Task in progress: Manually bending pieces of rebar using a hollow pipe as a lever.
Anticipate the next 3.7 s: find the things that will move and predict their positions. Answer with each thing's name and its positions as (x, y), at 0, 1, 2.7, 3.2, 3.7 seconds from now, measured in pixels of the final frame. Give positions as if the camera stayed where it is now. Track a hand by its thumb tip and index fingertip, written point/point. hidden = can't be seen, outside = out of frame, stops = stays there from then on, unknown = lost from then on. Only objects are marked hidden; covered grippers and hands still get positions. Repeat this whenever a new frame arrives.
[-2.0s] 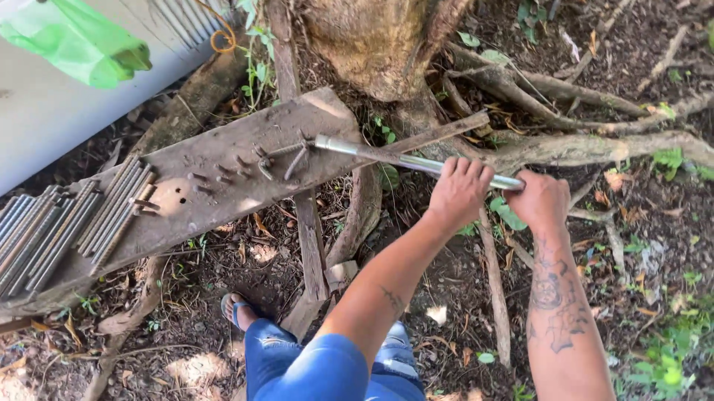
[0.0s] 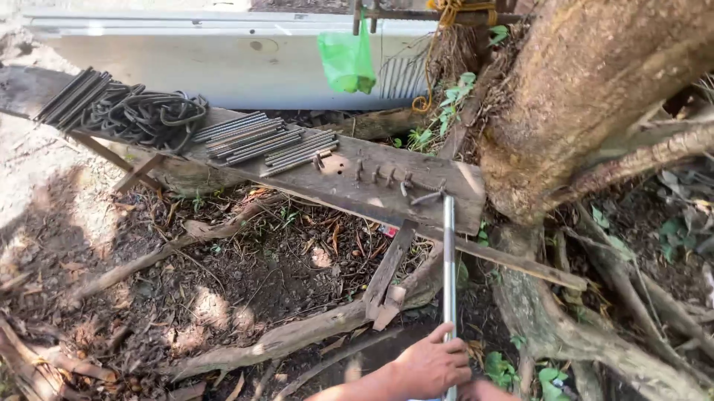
shiny hollow metal pipe: (450, 301) (446, 311) (438, 315) (431, 309) (443, 318)
short bent rebar piece: (433, 196) (444, 194) (451, 206) (442, 199) (456, 206)
left hand: (451, 377)/(456, 374) (411, 394)/(386, 375) unknown
right hand: (477, 379)/(466, 362) (435, 289)/(438, 301) (427, 295)/(429, 311) (426, 301)/(433, 316) (453, 376)/(446, 359)

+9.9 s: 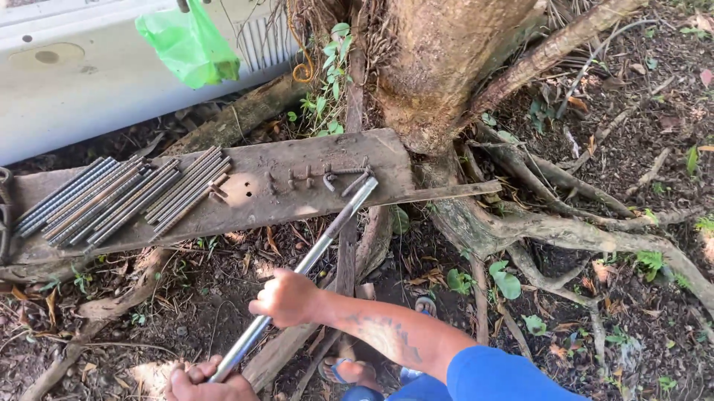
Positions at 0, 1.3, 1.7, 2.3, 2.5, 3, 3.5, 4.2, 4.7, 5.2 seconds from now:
shiny hollow metal pipe: (295, 278) (308, 265) (295, 257) (322, 279) (309, 269) (339, 264) (319, 305) (335, 309) (336, 305) (337, 302)
short bent rebar piece: (351, 172) (341, 160) (347, 157) (356, 177) (356, 177) (362, 177) (362, 177) (335, 169) (336, 166) (330, 168)
right hand: (266, 310)/(269, 310) (250, 323)/(256, 313) (251, 303)/(256, 297) (320, 339)/(307, 315) (361, 230)/(364, 216) (379, 171)/(375, 163) (382, 177)/(383, 149) (331, 186)/(325, 145) (339, 189)/(333, 152) (336, 186)/(335, 153)

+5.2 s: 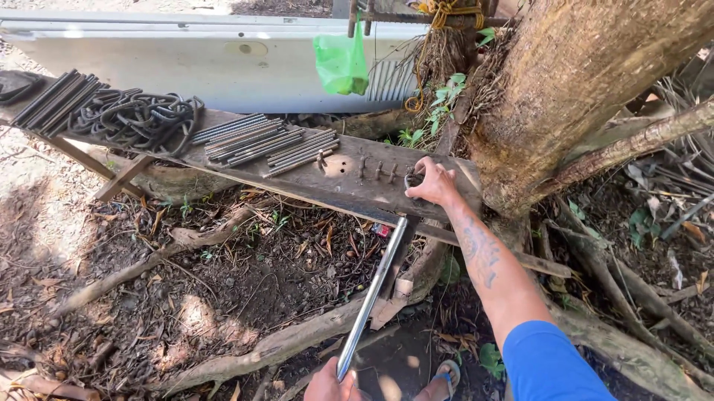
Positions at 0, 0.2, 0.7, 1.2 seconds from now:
shiny hollow metal pipe: (371, 296) (372, 295) (363, 272) (370, 277)
left hand: (351, 374)/(345, 365) (354, 373)/(346, 367) (352, 358)/(342, 353) (358, 356)/(348, 352)
right hand: (410, 195)/(417, 170) (408, 196)/(415, 169) (418, 171)/(419, 167) (422, 172)/(418, 169)

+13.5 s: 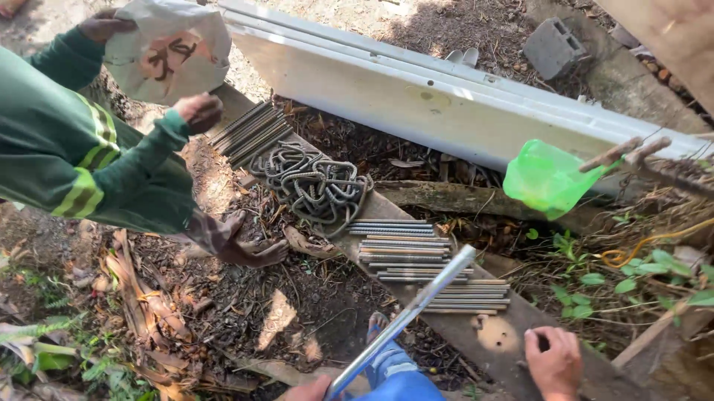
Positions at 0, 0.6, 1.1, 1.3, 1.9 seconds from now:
shiny hollow metal pipe: (399, 321) (442, 306) (452, 297) (454, 299) (465, 303)
left hand: (331, 392)/(331, 392) (361, 335)/(354, 324) (375, 328)/(371, 313) stops
right hand: (530, 332)/(536, 336) (536, 321)/(553, 315) (526, 317)/(539, 314) (524, 314)/(534, 313) (531, 323)/(540, 321)

